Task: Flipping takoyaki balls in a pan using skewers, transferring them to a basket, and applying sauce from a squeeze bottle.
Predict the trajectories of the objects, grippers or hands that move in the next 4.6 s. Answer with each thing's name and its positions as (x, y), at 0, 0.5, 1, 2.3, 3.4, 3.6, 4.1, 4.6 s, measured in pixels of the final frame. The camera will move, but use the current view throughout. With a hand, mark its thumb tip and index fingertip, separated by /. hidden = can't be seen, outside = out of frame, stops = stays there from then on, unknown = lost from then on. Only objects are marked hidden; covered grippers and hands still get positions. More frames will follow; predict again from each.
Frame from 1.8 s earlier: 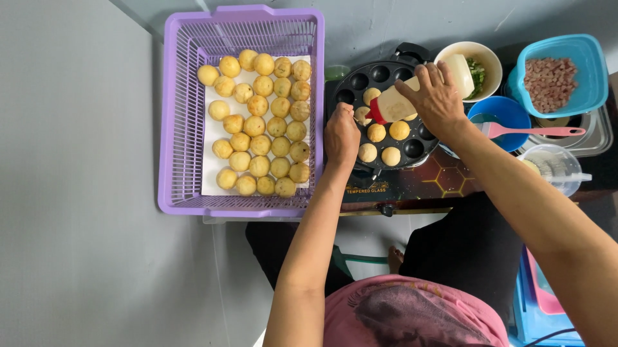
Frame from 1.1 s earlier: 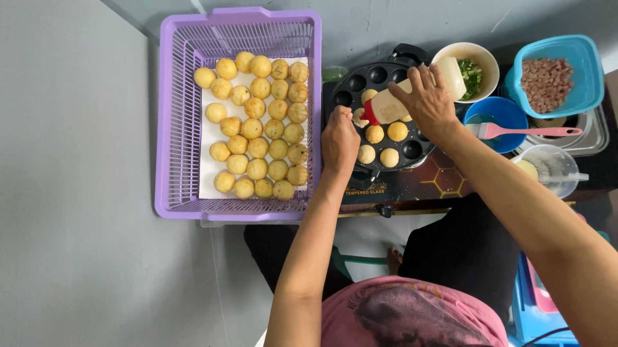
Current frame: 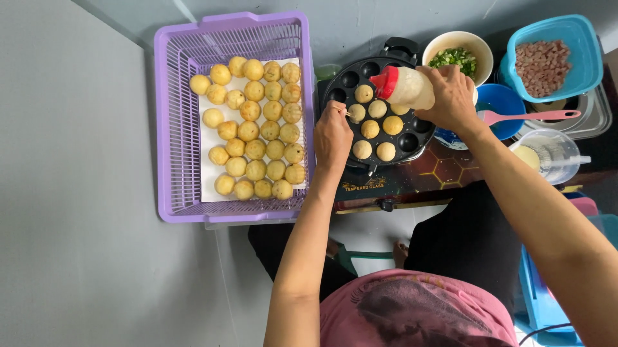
squeeze bottle with red cap: (419, 89) (421, 84) (411, 96) (399, 97) (461, 152) (459, 157) (466, 158) (466, 158)
wooden skewer: (343, 112) (343, 107) (342, 110) hidden (348, 110) (345, 113) (358, 106) (371, 99)
left hand: (342, 113)/(344, 111) (343, 108)/(344, 107) (341, 105)/(342, 106) (343, 103)/(344, 104) (345, 107)/(347, 108) (345, 111)/(346, 111) (392, 119)/(394, 117) (371, 104)/(371, 104)
right hand: (415, 114)/(421, 67) (419, 112)/(429, 64) (412, 118)/(401, 79) (411, 108)/(386, 87) (436, 162)/(479, 138) (434, 163)/(476, 148) (422, 142)/(446, 108) (500, 165)/(550, 151)

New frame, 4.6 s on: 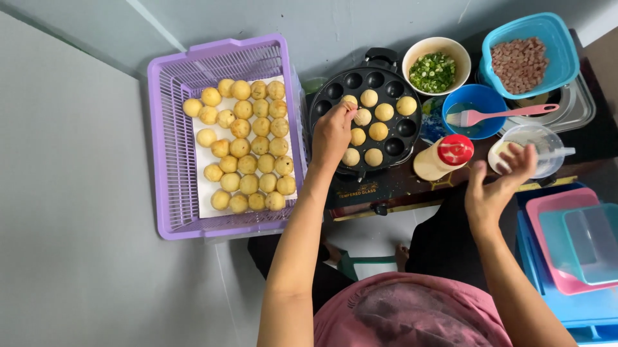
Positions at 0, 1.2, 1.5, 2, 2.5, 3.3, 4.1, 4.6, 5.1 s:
squeeze bottle with red cap: (442, 158) (420, 108) (414, 96) (409, 95) (414, 98) (444, 164) (437, 162) stops
wooden skewer: (354, 108) (358, 111) (358, 112) (357, 113) (358, 111) (330, 135) (356, 118) (344, 124) (347, 119)
left hand: (354, 113)/(354, 112) (359, 112)/(361, 112) (359, 112)/(360, 111) (358, 112)/(359, 113) (358, 113)/(359, 112) (333, 136)/(334, 134) (358, 125)/(361, 125) (340, 121)/(339, 116) (345, 116)/(343, 112)
right hand: (483, 162)/(527, 146) (430, 127)/(420, 88) (423, 93)/(406, 83) (411, 89)/(398, 84) (425, 94)/(410, 84) (423, 182)/(453, 157) (358, 124)/(359, 120) (408, 77)/(406, 74) (407, 81)/(405, 80)

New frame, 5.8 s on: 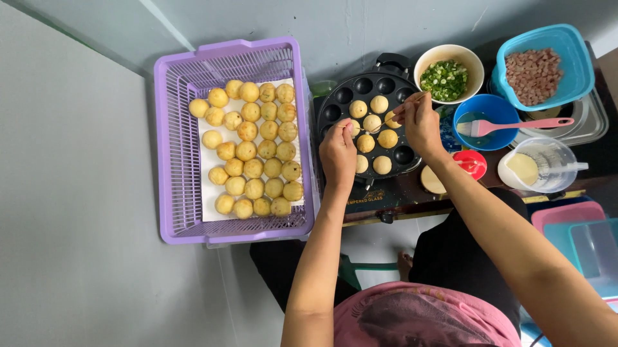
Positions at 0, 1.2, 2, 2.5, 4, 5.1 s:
wooden skewer: (357, 129) (360, 128) (355, 127) (337, 132) (360, 124) (346, 140)
wooden skewer: (394, 118) (406, 111) (405, 110) (388, 113) (406, 108) (433, 115)
left hand: (350, 124)/(350, 120) (356, 122)/(355, 119) (348, 120)/(348, 118) (333, 124)/(333, 122) (356, 118)/(356, 115) (342, 139)/(343, 134)
right hand: (410, 103)/(408, 101) (431, 100)/(426, 98) (428, 98)/(424, 96) (408, 103)/(402, 101) (432, 92)/(424, 92) (449, 106)/(446, 107)

